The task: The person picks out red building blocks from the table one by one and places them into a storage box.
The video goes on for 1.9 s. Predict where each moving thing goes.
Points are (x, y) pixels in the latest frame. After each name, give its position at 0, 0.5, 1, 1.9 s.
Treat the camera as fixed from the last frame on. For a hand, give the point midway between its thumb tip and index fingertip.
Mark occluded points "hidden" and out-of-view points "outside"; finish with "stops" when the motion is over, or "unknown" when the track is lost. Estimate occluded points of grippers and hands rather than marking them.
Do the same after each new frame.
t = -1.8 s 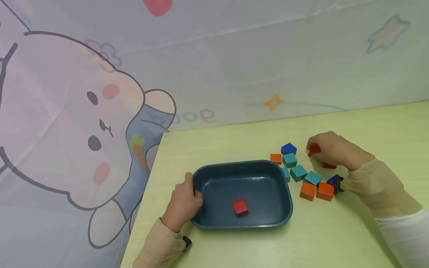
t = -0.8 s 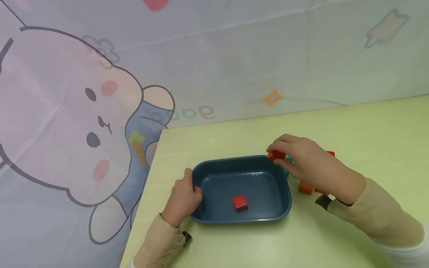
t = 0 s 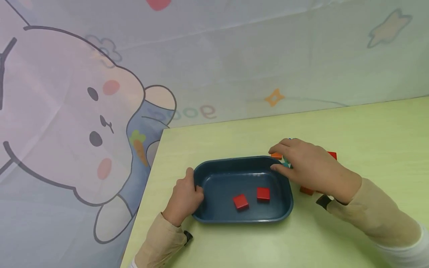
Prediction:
right hand: (274, 161) (294, 148) (313, 139) (323, 153)

